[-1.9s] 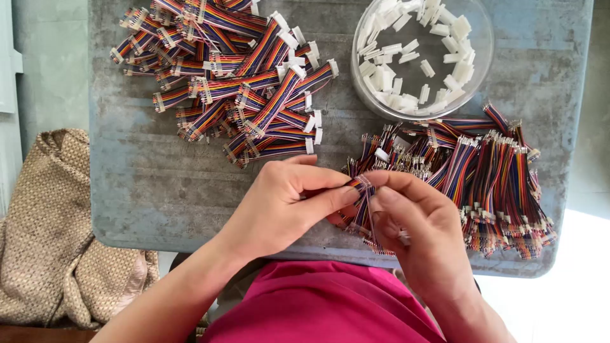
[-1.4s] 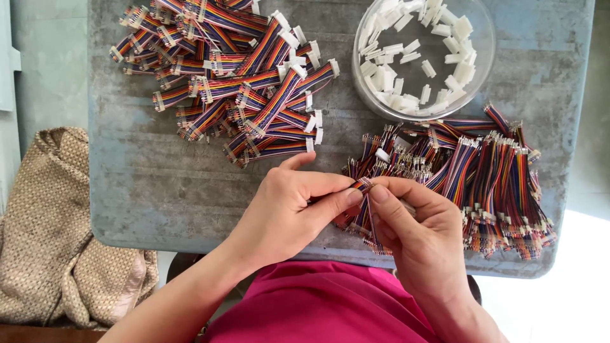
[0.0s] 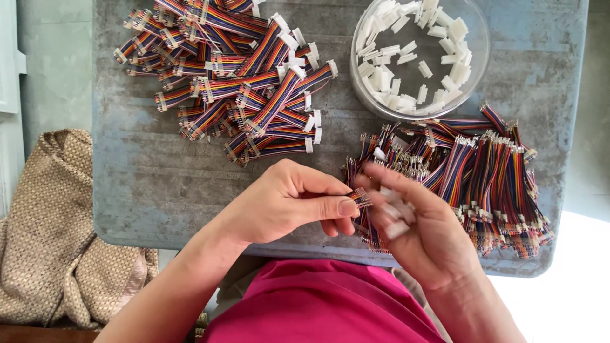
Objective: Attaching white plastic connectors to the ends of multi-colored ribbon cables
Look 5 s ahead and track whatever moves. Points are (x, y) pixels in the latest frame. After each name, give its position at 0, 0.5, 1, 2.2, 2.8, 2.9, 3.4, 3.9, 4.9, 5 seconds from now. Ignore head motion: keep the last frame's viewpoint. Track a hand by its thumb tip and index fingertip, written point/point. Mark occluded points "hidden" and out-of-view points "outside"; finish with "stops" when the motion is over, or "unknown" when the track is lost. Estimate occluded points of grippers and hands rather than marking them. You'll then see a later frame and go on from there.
multi-colored ribbon cable: (353, 199) (344, 189) (359, 194) (356, 200) (356, 200) (355, 195) (356, 201) (351, 204) (348, 193) (348, 190)
white plastic connector: hidden (356, 192) (372, 196) (370, 199) (371, 199) (370, 194) (371, 201) (364, 205) (361, 188) (360, 187)
handful of white connectors: (397, 214) (381, 213) hidden hidden (400, 197) (404, 197) (398, 198) (396, 204) (389, 194) (388, 194)
left hand: (353, 207)/(353, 226) (343, 200)/(346, 212) (358, 204)/(363, 215) (354, 212)/(340, 227) (358, 209)/(342, 221) (358, 203)/(342, 219) (356, 210)/(338, 226) (351, 209)/(338, 223) (346, 198)/(328, 218) (346, 194)/(325, 212)
right hand: (384, 180)/(368, 168) (365, 190)/(354, 191) (368, 206)/(353, 185) (379, 207)/(367, 188) (377, 204)/(370, 190) (369, 202)/(369, 186) (380, 207)/(369, 193) (365, 208)/(363, 198) (364, 195)/(359, 184) (363, 193)/(358, 184)

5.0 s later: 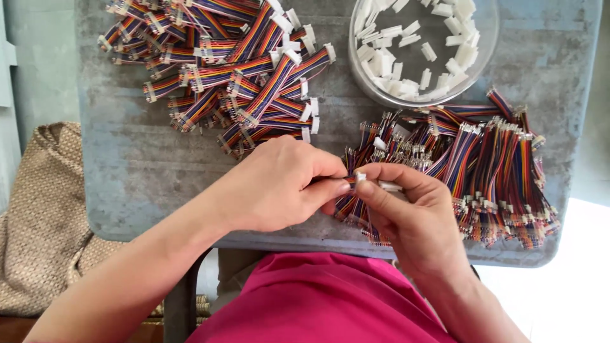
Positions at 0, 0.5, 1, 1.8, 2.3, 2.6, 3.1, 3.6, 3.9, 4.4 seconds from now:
multi-colored ribbon cable: (348, 182) (347, 179) (354, 168) (362, 170) (360, 172) (357, 170) (297, 102) stops
multi-colored ribbon cable: hidden hidden hidden hidden hidden hidden hidden (473, 163) (438, 163) (374, 193)
white plastic connector: (360, 178) (358, 177) (366, 170) (376, 166) (370, 170) (365, 168) (330, 114) stops
pile of ribbon cables without connectors: (457, 170) (457, 170) (457, 170) (457, 170) (457, 170) (457, 170) (478, 182) (425, 178) (417, 170) (417, 170)
left hand: (346, 187)/(324, 206) (343, 186)/(322, 207) (353, 161)/(345, 173) (359, 170)/(349, 177) (367, 171)/(348, 182) (360, 171)/(352, 175) (468, 221)/(469, 174) (430, 188)/(438, 191) (411, 206)/(403, 199) (383, 170)/(405, 163)
right hand: (363, 185)/(358, 175) (355, 185)/(351, 175) (371, 172)/(368, 167) (380, 169)/(375, 163) (374, 173)/(368, 164) (370, 173)/(364, 165) (595, 167)/(580, 173) (468, 191)/(451, 181) (408, 216)/(422, 246) (377, 235)/(396, 263)

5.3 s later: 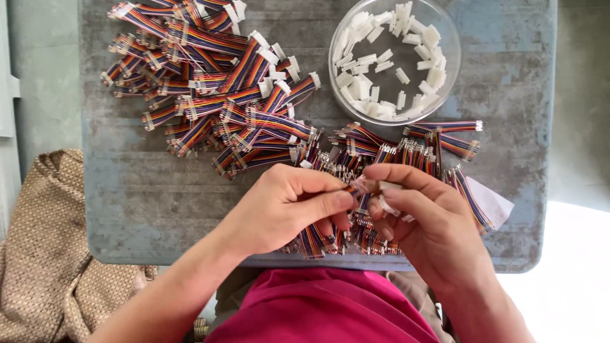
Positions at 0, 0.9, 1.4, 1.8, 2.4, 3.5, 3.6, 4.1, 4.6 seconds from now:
multi-colored ribbon cable: (349, 193) (350, 219) (349, 224) (348, 217) (351, 215) (345, 204) (347, 199) (340, 206) (342, 202)
white plastic connector: (388, 204) (369, 209) (366, 221) (365, 216) (368, 215) (359, 203) (358, 199) (349, 208) (350, 201)
left hand: (353, 200)/(355, 219) (348, 229)/(339, 245) (347, 230)/(331, 249) (344, 227)/(330, 237) (349, 223)/(334, 242) (339, 207)/(321, 226) (342, 203)/(322, 221) (339, 212)/(298, 219) (340, 209)/(313, 221)
right hand: (385, 193)/(368, 174) (375, 222)/(357, 202) (372, 233)/(356, 209) (368, 226)/(357, 204) (370, 224)/(360, 205) (360, 212)/(356, 196) (356, 208)/(353, 194) (346, 221)/(344, 206) (349, 210)/(345, 192)

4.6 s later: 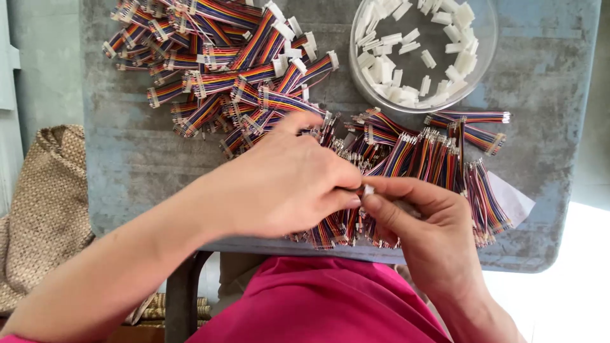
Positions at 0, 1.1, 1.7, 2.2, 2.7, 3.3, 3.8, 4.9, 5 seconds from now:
multi-colored ribbon cable: (360, 191) (176, 159) stops
multi-colored ribbon cable: hidden (276, 186) (316, 186) (317, 254) (336, 184) (340, 226) (337, 221) (337, 215) (339, 215)
white plastic connector: (369, 191) (212, 135) stops
white plastic connector: hidden hidden hidden hidden (370, 182) (355, 207) (362, 210) stops
left hand: (358, 199)/(328, 210) (273, 185)/(275, 195) (333, 190)/(352, 187) (353, 224)/(361, 240) (335, 193)/(345, 205) (350, 241)/(360, 247) (348, 224)/(342, 238) (345, 216)/(336, 232) (344, 217)/(337, 231)
right hand: (366, 200)/(363, 181) (322, 229)/(305, 221) (329, 229)/(343, 254) (359, 198)/(342, 190) (380, 191)/(352, 170) (360, 214)/(350, 167) (373, 217)/(358, 198) stops

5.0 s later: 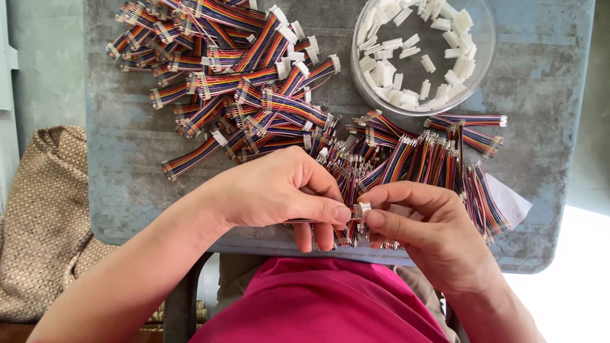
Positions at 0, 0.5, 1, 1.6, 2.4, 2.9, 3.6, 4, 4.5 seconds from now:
multi-colored ribbon cable: (345, 215) (345, 203) (351, 202) (344, 204) (257, 170) (208, 150) stops
multi-colored ribbon cable: hidden hidden hidden hidden (320, 209) (326, 212) (340, 202) (332, 236) (346, 179)
white plastic connector: (364, 211) (358, 202) (364, 197) (357, 201) (230, 130) stops
left hand: (349, 218)/(341, 232) (345, 212)/(339, 227) (349, 218)/(335, 232) (338, 209)/(313, 216) (278, 178)/(263, 180) (321, 200)/(307, 208) (349, 186)/(365, 181) (379, 213)/(352, 234) (351, 186)/(358, 197)
right hand: (371, 220)/(363, 200) (357, 211)/(355, 197) (364, 208)/(363, 195) (355, 212)/(355, 198) (326, 254)/(355, 237) (348, 232)/(347, 247) (341, 238)/(341, 256) (369, 190)/(358, 186) (392, 190)/(372, 149)

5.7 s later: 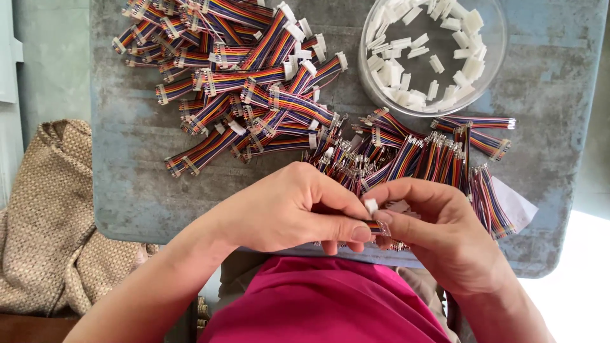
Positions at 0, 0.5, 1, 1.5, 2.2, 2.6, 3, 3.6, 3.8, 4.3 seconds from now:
multi-colored ribbon cable: (367, 227) (349, 221) (354, 213) (357, 213) (356, 209) (358, 198) (352, 194) (321, 186) (217, 145) (206, 153)
multi-colored ribbon cable: hidden hidden hidden hidden hidden hidden hidden (330, 212) (330, 212) (352, 194)
white plastic connector: (371, 206) (372, 211) (372, 209) (374, 213) (372, 209) (369, 196) (365, 193) (334, 189) (238, 128) (232, 141)
left hand: (367, 238)/(377, 239) (353, 228)/(353, 241) (354, 222)/(342, 238) (355, 220)/(349, 230) (355, 215)/(352, 223) (358, 209)/(351, 222) (351, 202)/(335, 221) (329, 197)/(327, 204) (237, 150)/(230, 116) (352, 214)/(346, 215)
right hand: (378, 220)/(368, 206) (382, 218)/(368, 202) (381, 215)/(369, 200) (381, 222)/(371, 206) (378, 217)/(372, 204) (370, 206)/(371, 195) (366, 202)/(362, 192) (346, 206)/(343, 200) (332, 250)/(359, 230) (366, 238)/(366, 264)

